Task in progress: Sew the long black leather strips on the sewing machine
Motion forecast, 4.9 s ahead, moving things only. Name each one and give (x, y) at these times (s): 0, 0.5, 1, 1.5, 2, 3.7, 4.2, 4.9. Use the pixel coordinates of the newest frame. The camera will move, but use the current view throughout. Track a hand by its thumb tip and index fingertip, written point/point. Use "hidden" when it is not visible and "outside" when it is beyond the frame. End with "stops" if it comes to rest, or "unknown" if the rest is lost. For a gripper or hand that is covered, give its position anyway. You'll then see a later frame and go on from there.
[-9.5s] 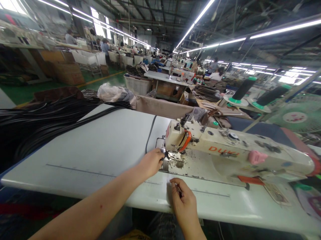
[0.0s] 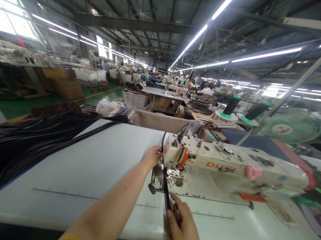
long black leather strip: (164, 139) (150, 139) (133, 146) (126, 151) (128, 154) hidden hidden hidden
long black leather strip: (166, 187) (166, 185) (164, 183) (164, 183) (164, 170) (164, 167) (164, 174) (164, 174)
small thread snips: (177, 215) (175, 212) (150, 192) (137, 185) (165, 200) hidden (165, 206) (174, 208)
left hand: (162, 154)/(163, 154) (154, 151)/(151, 154) (135, 171)/(132, 171) (123, 188)/(122, 185) (121, 190)/(119, 188) outside (125, 175)/(131, 169) (159, 195)/(166, 184)
right hand: (171, 208)/(170, 196) (169, 205)/(166, 199) (149, 189)/(144, 196) (138, 179)/(135, 191) (167, 197)/(166, 181) (167, 199)/(166, 185) (168, 203)/(166, 187) (168, 200)/(170, 190)

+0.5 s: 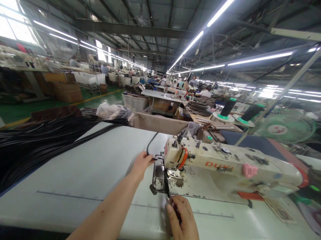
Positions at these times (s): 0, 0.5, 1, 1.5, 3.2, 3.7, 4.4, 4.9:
long black leather strip: (150, 141) (135, 148) (128, 153) (129, 156) hidden hidden hidden hidden
long black leather strip: (167, 185) (165, 183) (165, 183) (164, 171) (164, 168) (165, 175) (165, 175) (163, 172)
small thread snips: (177, 212) (152, 192) (139, 186) (166, 201) hidden (166, 206) (175, 209) (181, 207)
left hand: (155, 153)/(152, 156) (137, 172)/(133, 172) (125, 189)/(124, 186) (123, 191)/(121, 190) outside (127, 177)/(132, 170) (160, 196)/(167, 185) (162, 194)/(167, 183)
right hand: (171, 204)/(168, 200) (151, 189)/(146, 197) (140, 180)/(137, 192) (168, 198)/(167, 182) (168, 200)/(167, 186) (169, 204)/(167, 188) (169, 201)/(170, 191) (171, 199)/(170, 197)

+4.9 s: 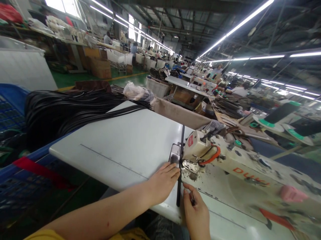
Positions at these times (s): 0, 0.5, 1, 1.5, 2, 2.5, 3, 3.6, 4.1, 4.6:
long black leather strip: (181, 162) (182, 149) (185, 139) (186, 137) (186, 135) (175, 132) (173, 134) (169, 139) (173, 143) (162, 153)
small thread snips: (192, 199) (192, 198) (192, 199) (191, 201) (190, 201) (190, 203) (189, 203) (189, 202) (188, 202) (194, 212)
left hand: (175, 181)/(181, 172) (174, 181)/(180, 172) (173, 174)/(180, 168) (170, 170)/(181, 166) (177, 157)/(181, 157) (179, 158)/(180, 157) (177, 159)/(177, 160) (175, 167)/(177, 168) (178, 171)/(179, 170) (175, 190)/(180, 183)
right hand: (184, 189)/(182, 186) (185, 189)/(182, 188) (185, 189)/(181, 189) (186, 190)/(182, 190) (186, 191)/(182, 190) (187, 193)/(182, 190) (186, 194)/(182, 191) (186, 194)/(182, 191) (185, 195)/(181, 192) (188, 199)/(183, 198)

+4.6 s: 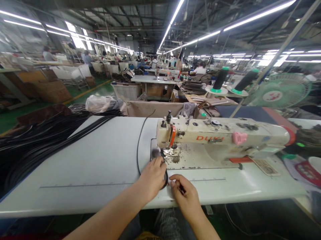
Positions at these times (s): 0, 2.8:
long black leather strip: (137, 152) (161, 188)
small thread snips: (181, 189) outside
right hand: (172, 181)/(170, 182) (246, 238)/outside

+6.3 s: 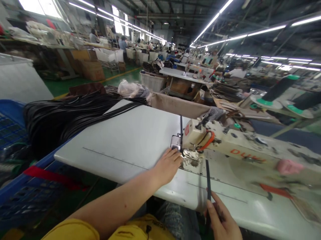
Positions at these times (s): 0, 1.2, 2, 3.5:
long black leather strip: (181, 130) (185, 122) (175, 124) (153, 133)
long black leather strip: (208, 183) (182, 173) (184, 170) (181, 148)
small thread snips: (219, 212) (189, 196) (192, 189) (176, 172)
left hand: (180, 164)/(182, 158) (181, 142)/(185, 138) (177, 132)/(175, 136) (148, 155)/(146, 158)
right hand: (207, 201)/(208, 192) (183, 189)/(182, 178) (186, 183)/(185, 174) (178, 169)/(177, 165)

